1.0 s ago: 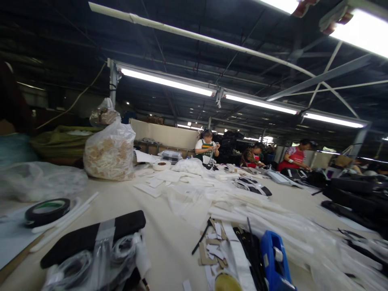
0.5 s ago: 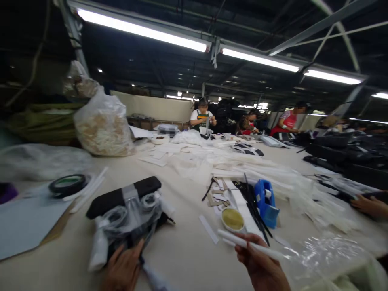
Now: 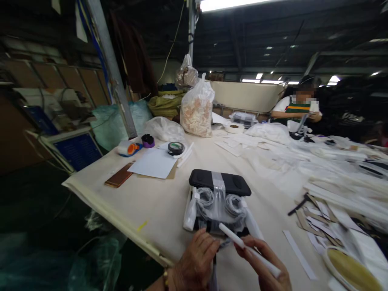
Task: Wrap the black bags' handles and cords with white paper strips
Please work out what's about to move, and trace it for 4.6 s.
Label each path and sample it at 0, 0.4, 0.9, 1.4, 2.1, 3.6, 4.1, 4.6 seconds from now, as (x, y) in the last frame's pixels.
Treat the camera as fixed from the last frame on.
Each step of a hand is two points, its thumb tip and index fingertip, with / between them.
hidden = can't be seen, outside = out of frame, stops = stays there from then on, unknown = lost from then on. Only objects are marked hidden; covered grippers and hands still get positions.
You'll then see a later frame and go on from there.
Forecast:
white foam tube sleeve: (249, 250) (220, 243) (220, 241) (221, 239) (218, 243) (220, 244) (220, 246) (203, 232)
left hand: (209, 262)/(221, 246) (199, 250)/(207, 233) (214, 251)/(220, 233) (214, 242)/(219, 235) (217, 256)/(216, 243) (211, 252)/(216, 240) (219, 263)/(216, 249) (222, 258)/(227, 238)
right hand: (245, 249)/(242, 247) (221, 251)/(215, 240) (220, 251)/(212, 240) (231, 238)/(223, 236) (234, 252)/(220, 240) (226, 234)/(231, 245) (225, 234)/(228, 242) (227, 237)/(229, 246)

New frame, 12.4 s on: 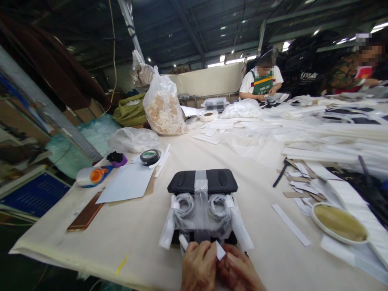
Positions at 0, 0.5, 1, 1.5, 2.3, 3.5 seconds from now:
left hand: (211, 256)/(218, 247) (213, 256)/(219, 247) (215, 248)/(220, 252) (216, 251)/(219, 251) (214, 257)/(220, 246) (216, 258)/(219, 252)
right hand: (228, 254)/(221, 246) (219, 251)/(216, 248) (219, 249)/(216, 249) (220, 249)/(217, 251) (219, 248)/(217, 252) (230, 262)/(222, 252)

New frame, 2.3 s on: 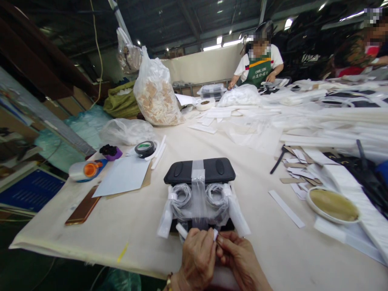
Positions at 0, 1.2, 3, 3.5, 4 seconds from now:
right hand: (217, 234)/(215, 238) (228, 246)/(220, 238) unknown

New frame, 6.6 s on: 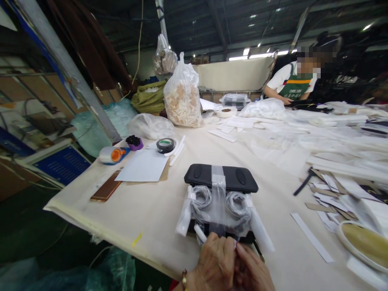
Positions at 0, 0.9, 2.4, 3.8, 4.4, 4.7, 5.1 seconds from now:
black bag bundle with plastic-wrapped cords: (218, 200) (224, 198) (224, 198) (226, 201) (226, 201) (224, 202) (224, 205)
white foam tube sleeve: (200, 234) (256, 250) (258, 244) (276, 252) stops
white paper strip with brown back: (235, 243) (259, 234) (265, 235) stops
left hand: (233, 256)/(236, 261) (236, 257)/(235, 259) (241, 253)/(249, 246) (243, 258)/(237, 257) (250, 259)/(244, 256) (253, 260)/(248, 259) (252, 256)/(246, 256)
right hand: (236, 244)/(231, 251) (260, 229)/(265, 244) unknown

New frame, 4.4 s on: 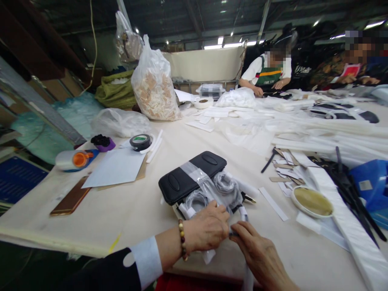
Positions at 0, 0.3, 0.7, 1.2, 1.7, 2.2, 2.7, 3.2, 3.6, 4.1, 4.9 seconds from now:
black bag bundle with plastic-wrapped cords: (201, 188) (200, 189) (200, 191) (198, 194) (196, 194) (199, 190) stops
left hand: (224, 233)/(219, 232) (227, 234)/(222, 234) (226, 231)/(222, 231) (228, 231)/(226, 233) (231, 232)/(221, 230) (233, 224)/(224, 227) (231, 221)/(223, 223) (237, 222)/(224, 223) (235, 222)/(225, 227) (233, 227)/(224, 229) (228, 232)/(227, 234)
right hand: (237, 234)/(229, 231) (237, 245)/(223, 228) (231, 239)/(220, 233) (241, 239)/(235, 227) (316, 201)/(313, 199) (275, 179)/(280, 182) (266, 182)/(269, 181) (271, 176)/(274, 176) (279, 175)/(281, 178) (295, 178)/(292, 178) unknown

